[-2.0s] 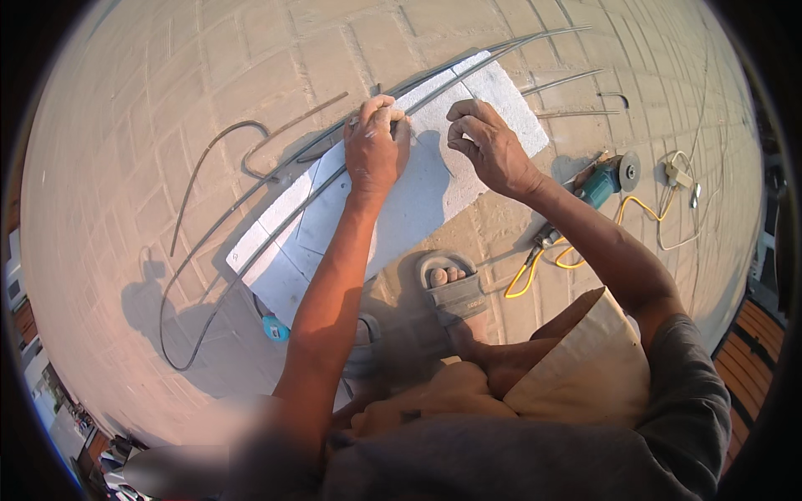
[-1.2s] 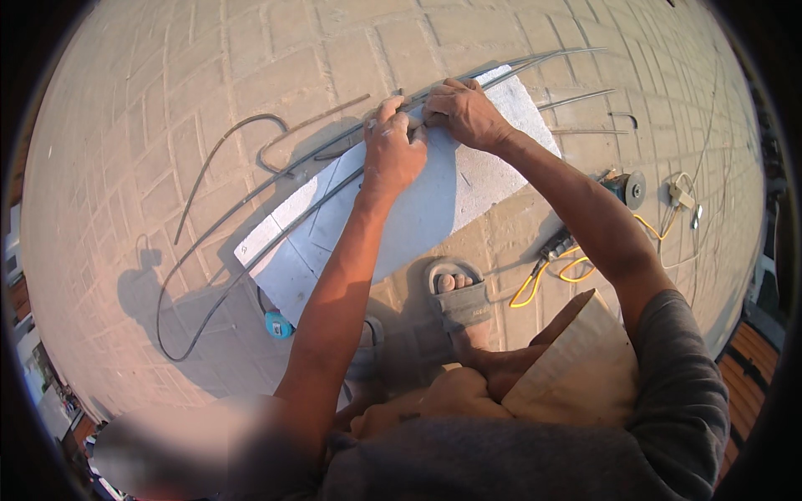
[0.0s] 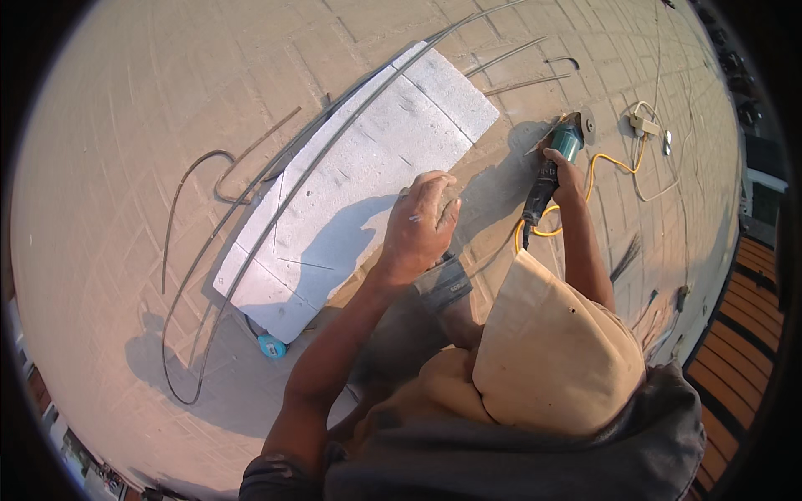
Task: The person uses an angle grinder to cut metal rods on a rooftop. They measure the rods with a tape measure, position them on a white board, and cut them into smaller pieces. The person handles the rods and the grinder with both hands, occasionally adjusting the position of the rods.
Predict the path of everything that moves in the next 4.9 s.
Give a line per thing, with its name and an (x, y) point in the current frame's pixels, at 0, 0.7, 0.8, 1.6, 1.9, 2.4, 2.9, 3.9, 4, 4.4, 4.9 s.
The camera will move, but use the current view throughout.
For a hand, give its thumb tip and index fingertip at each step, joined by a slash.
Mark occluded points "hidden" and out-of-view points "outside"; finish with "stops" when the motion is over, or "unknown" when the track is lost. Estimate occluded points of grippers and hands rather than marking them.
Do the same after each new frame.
teal angle grinder with yellow cord: (556, 163) (466, 110) (460, 110) (448, 108) (426, 96) (400, 93) (414, 87) (429, 81) (430, 80) (432, 82) (421, 95)
left hand: (452, 204)/(444, 177) (463, 179)/(436, 167) (465, 177)/(438, 173) (461, 179)/(432, 178) (442, 168)/(409, 174) (430, 165)/(399, 165) (435, 155)/(405, 145) (435, 153)/(403, 134) (436, 153)/(402, 133) (443, 150)/(412, 142) (449, 162)/(414, 159)
right hand: (541, 149)/(546, 154) (446, 111)/(448, 101) (444, 115)/(448, 102) (427, 125)/(434, 105) (400, 122)/(413, 93) (385, 117)/(400, 91) (397, 100)/(411, 79) (410, 90)/(421, 78) (411, 89)/(422, 78) (413, 89)/(425, 79) (413, 99)/(418, 82)

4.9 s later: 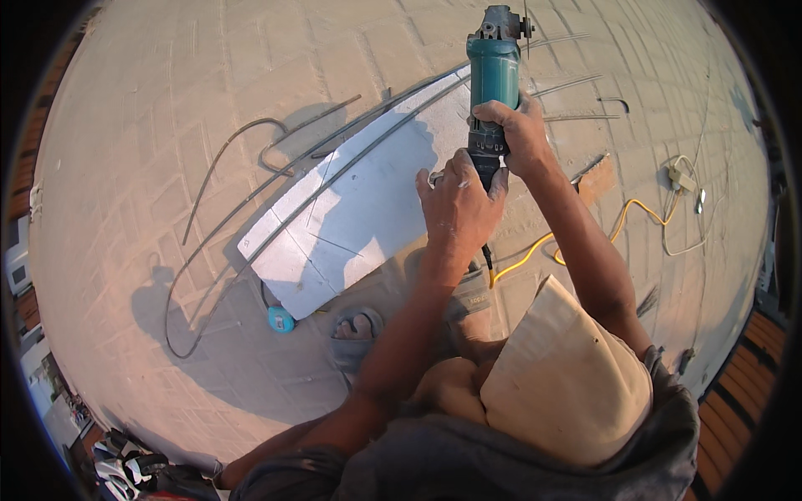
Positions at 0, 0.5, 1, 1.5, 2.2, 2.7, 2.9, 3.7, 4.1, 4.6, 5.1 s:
teal angle grinder with yellow cord: (493, 103) (442, 172) (435, 172) (433, 172) (434, 171) (439, 170) (442, 172) (434, 166) (439, 170) (438, 173) (437, 177)
long U-bent metal rod: (316, 193) (316, 193) (334, 182) (334, 182) (330, 183) (326, 184) (327, 183) (325, 182) (325, 182) (312, 192) (311, 197)
left hand: (499, 176)/(466, 166) (233, 270)/(219, 249) (239, 258)/(235, 261) (248, 260)/(241, 277) (248, 259)/(244, 272) (248, 259)/(243, 270) (248, 259)/(242, 270) (247, 260)/(240, 269) (248, 260)/(241, 269) (251, 260)/(246, 266) (250, 266)/(249, 259)
right hand: (478, 108)/(485, 94) (438, 192)/(425, 167) (431, 190)/(422, 171) (429, 190)/(421, 171) (429, 189)/(421, 168) (435, 187)/(426, 177) (439, 190)/(429, 181) (431, 182)/(421, 175) (437, 190)/(423, 177) stops

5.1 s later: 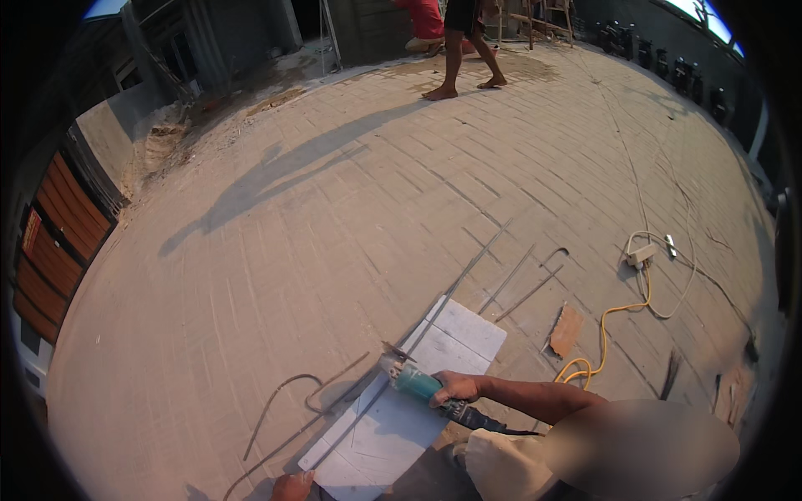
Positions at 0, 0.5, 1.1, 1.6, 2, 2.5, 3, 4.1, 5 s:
teal angle grinder with yellow cord: (434, 393) (431, 388) (429, 387) (428, 387) (430, 387) (431, 387) (395, 358) (431, 349) (558, 344)
long U-bent metal rod: (351, 426) (351, 416) (346, 416) (345, 417) (345, 417) (347, 417) (365, 408) stops
left hand: (308, 478)/(306, 474) (307, 470)/(301, 476) (304, 471)/(297, 478) (304, 471)/(298, 479) (304, 471)/(298, 478) (306, 470)/(299, 477) (371, 428)/(346, 411) (327, 405)/(313, 393) (288, 474)/(276, 463)
right hand: (431, 404)/(425, 399) (431, 401)/(424, 397) (424, 400)/(419, 395) (424, 399)/(419, 397) (426, 399)/(422, 396) (428, 399)/(422, 397) (376, 354)/(383, 351) (401, 362)/(422, 339) (550, 340)/(570, 345)

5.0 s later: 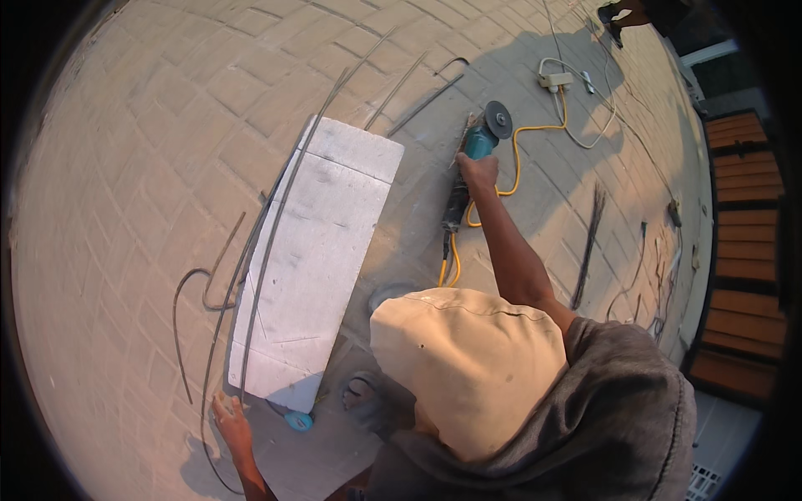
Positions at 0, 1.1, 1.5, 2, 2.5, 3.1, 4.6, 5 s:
long U-bent metal rod: (257, 288) (261, 296) (245, 304) (227, 313) (208, 332) (198, 336) (222, 399) (232, 410)
left hand: (233, 400)/(217, 393) (250, 395)/(249, 403) (237, 396)/(238, 404) (202, 415)/(204, 424) (192, 409)/(193, 417) (184, 438)/(183, 441) (214, 442)/(210, 445) (216, 437)/(212, 440)
right hand: (459, 157)/(483, 162) (465, 149)/(475, 159) (368, 113)/(365, 80) (319, 126)/(334, 105) (315, 109)/(332, 92) (251, 191)/(266, 168) (327, 188)/(344, 167) (359, 257)/(381, 245)

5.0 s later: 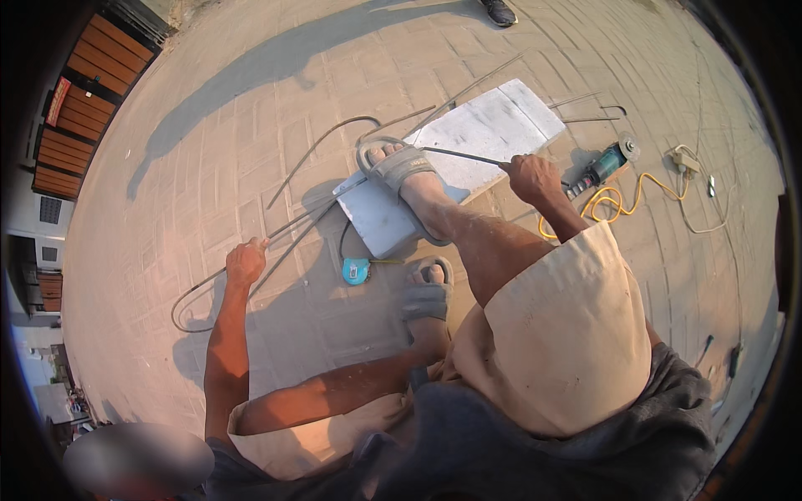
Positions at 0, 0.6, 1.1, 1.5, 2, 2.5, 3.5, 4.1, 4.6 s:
long U-bent metal rod: (313, 209) (305, 210) (285, 223) (309, 192) (315, 208) (333, 232) (309, 180) (316, 169) (323, 162)
straight dark metal rod piece: (470, 157) (457, 150) (552, 67) (459, 39) (556, 82) (549, 114) (556, 89) (557, 81) (546, 124)
short straight grey metal rod: (573, 99) (573, 99) (573, 99) (573, 99) (573, 99) hidden hidden (562, 80) (581, 128)
left hand: (258, 243)/(248, 249) (256, 250)/(245, 256) (239, 254)/(230, 258) (225, 251)/(220, 252) (229, 253)/(226, 248) (232, 259)/(227, 250) (278, 207)/(273, 205) (266, 218)/(262, 217) (267, 223)/(263, 218)
right hand: (496, 170)/(513, 178) (493, 167)/(496, 165) (584, 61)/(580, 58) (484, 10)/(476, 9) (574, 71)/(571, 72) (557, 109)/(554, 111) (580, 79)/(574, 74) (567, 85)/(560, 80) (566, 139)/(561, 133)

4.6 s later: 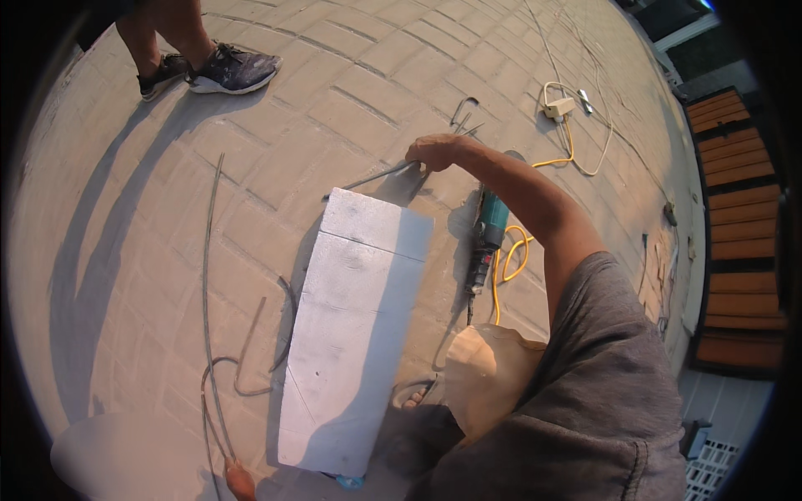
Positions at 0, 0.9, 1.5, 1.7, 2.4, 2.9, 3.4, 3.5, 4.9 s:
long U-bent metal rod: (209, 363) (216, 377) (214, 379) (214, 375) (212, 373) (218, 381) (223, 418) stops
straight dark metal rod piece: (395, 169) (347, 141) (357, 121) (351, 128) (351, 128) (351, 128) hidden hidden hidden
short straight grey metal rod: (441, 148) (410, 88) (408, 89) (413, 91) (410, 68) hidden hidden hidden hidden
short straight rusty metal rod: (460, 139) (404, 109) (404, 109) (404, 109) (404, 109) (404, 109) hidden hidden hidden
short hooked metal rod: (465, 103) (465, 103) (465, 103) (465, 103) (463, 104) (466, 107) (372, 263) (253, 354) (263, 344)
left hand: (236, 462)/(227, 458) (238, 462)/(230, 459) (236, 457)/(225, 456) (237, 458)/(229, 457) (237, 462)/(229, 459) (238, 454)/(234, 457) (240, 456)/(234, 455) (239, 452)/(233, 451) (225, 419)/(199, 417)
right hand: (428, 172)/(419, 167) (392, 141)/(388, 138) (354, 128)/(355, 130) (406, 116)/(406, 114) (450, 115)/(450, 113) (492, 98)/(489, 90) (422, 226)/(405, 219) (282, 295)/(275, 293) (273, 315)/(267, 303)

